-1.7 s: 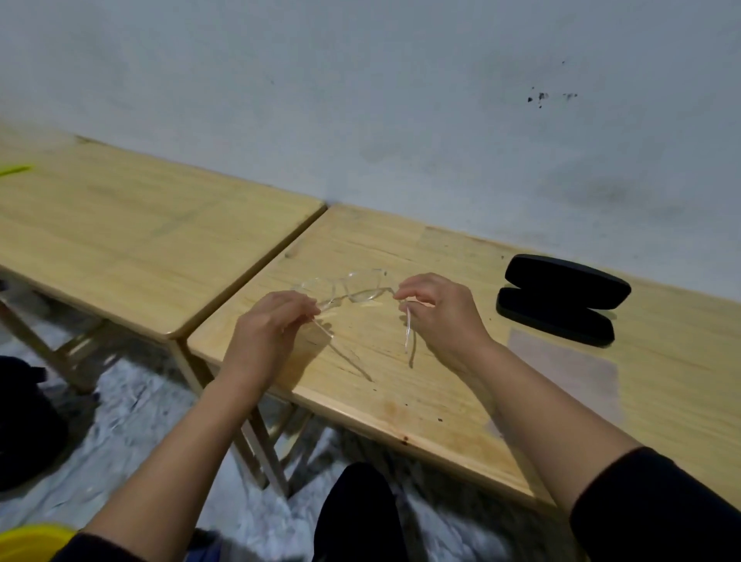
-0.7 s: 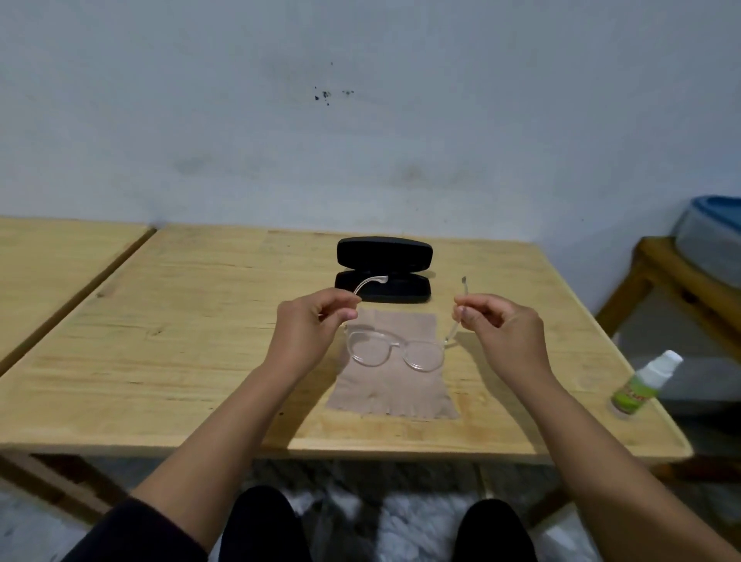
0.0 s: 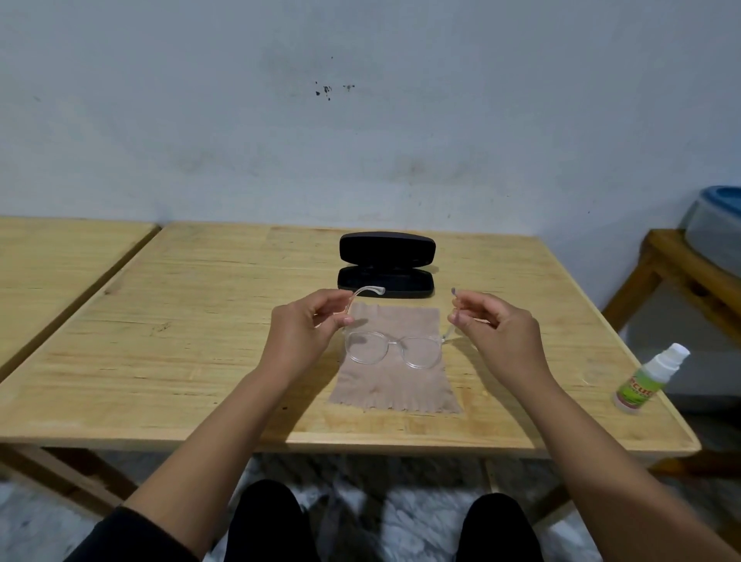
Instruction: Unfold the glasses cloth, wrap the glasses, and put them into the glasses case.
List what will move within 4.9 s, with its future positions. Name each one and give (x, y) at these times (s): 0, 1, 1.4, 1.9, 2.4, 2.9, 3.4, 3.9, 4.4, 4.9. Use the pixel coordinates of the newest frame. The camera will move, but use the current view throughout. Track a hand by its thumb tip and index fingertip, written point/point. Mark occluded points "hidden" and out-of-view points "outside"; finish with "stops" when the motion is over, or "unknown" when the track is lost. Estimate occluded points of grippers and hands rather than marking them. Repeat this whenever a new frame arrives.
pinkish-beige glasses cloth: (395, 360) (397, 334) (396, 333) (395, 335) (393, 333) (395, 345) (396, 345) (398, 348) (400, 352) (404, 354)
left hand: (351, 318)/(350, 293) (351, 326)/(348, 327) (365, 321)/(354, 325) (353, 307)/(351, 299) (344, 296)/(354, 311) (332, 306)/(340, 311) (356, 340)/(356, 338) (344, 348)/(340, 342) (351, 307)/(359, 309) (369, 322)/(372, 317)
right hand: (453, 314)/(456, 292) (450, 338)/(445, 334) (448, 340)/(448, 331) (441, 313)/(442, 307) (448, 301)/(434, 308) (465, 308)/(455, 315) (440, 346)/(438, 347) (452, 346)/(451, 340) (435, 331)/(431, 330) (444, 323)/(439, 322)

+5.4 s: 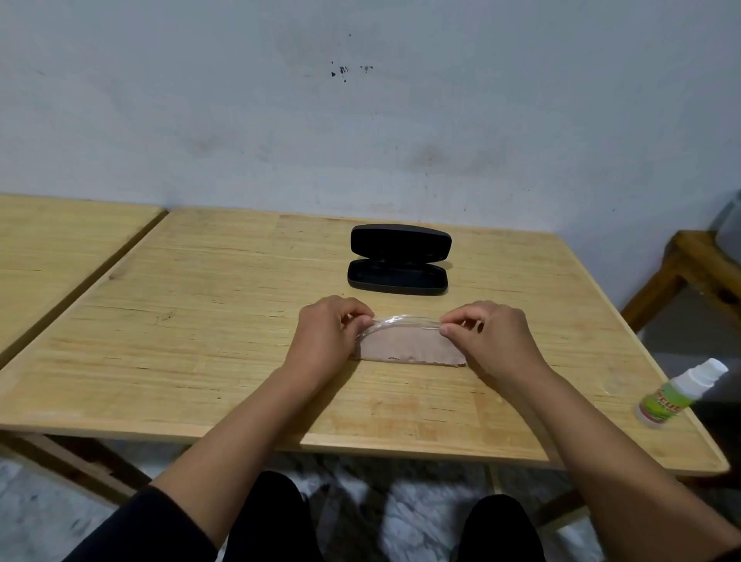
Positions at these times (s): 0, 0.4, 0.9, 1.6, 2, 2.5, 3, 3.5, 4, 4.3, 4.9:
clear-framed glasses: (408, 330) (401, 256) (396, 263) (396, 264) (395, 267) (398, 265) (398, 265) (398, 265) hidden hidden hidden
pinkish-beige glasses cloth: (410, 345) (402, 269) (397, 275) (396, 276) (396, 278) (398, 276) (398, 276) (398, 276) hidden hidden hidden
black glasses case: (399, 260) (399, 260) (399, 260) (399, 260) (399, 260) (399, 257) (399, 261) (399, 268) (400, 274) (391, 241) (385, 221)
left hand: (368, 315)/(373, 313) (363, 245)/(367, 246) (361, 254)/(366, 255) (360, 253)/(364, 257) (362, 256)/(366, 254) (371, 282)/(346, 248) (368, 281)/(342, 248) (366, 280)/(343, 248) (365, 281)/(349, 252) (358, 251)/(343, 225) (358, 223)/(345, 205)
right hand: (442, 325)/(439, 319) (434, 250)/(431, 249) (425, 259)/(424, 257) (426, 261)/(425, 262) (425, 265)/(422, 261) (457, 240)/(457, 229) (448, 246)/(445, 242) (448, 266)/(447, 257) (436, 290)/(449, 266) (428, 253)/(441, 232) (417, 228)/(428, 214)

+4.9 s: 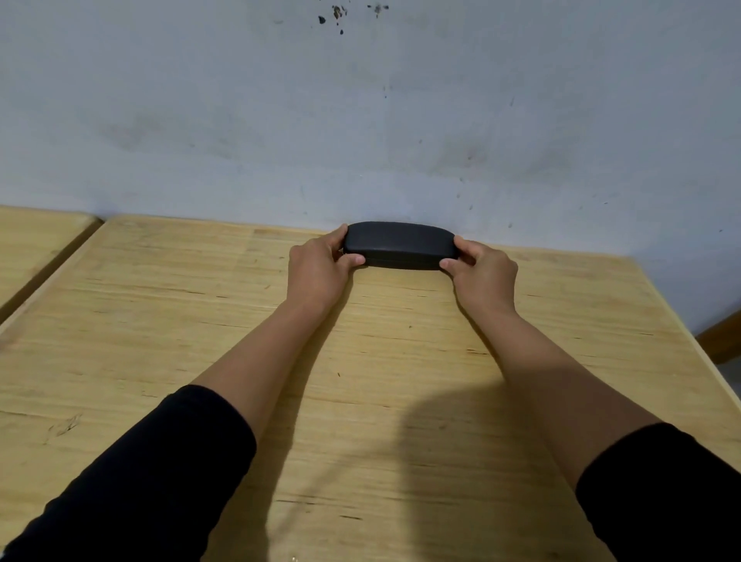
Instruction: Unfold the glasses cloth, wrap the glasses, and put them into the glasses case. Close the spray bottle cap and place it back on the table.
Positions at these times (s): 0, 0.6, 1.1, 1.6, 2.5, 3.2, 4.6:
small spray bottle with green label: outside outside outside outside outside outside (572, 314)
clear spray bottle cap: outside outside outside outside outside outside (595, 275)
left hand: (361, 250)/(343, 221) (360, 268)/(343, 247) (412, 312)/(380, 254) outside outside outside (431, 327)/(408, 299)
right hand: (445, 257)/(460, 234) (439, 282)/(461, 246) (506, 332)/(529, 293) outside outside outside (567, 320)/(597, 268)

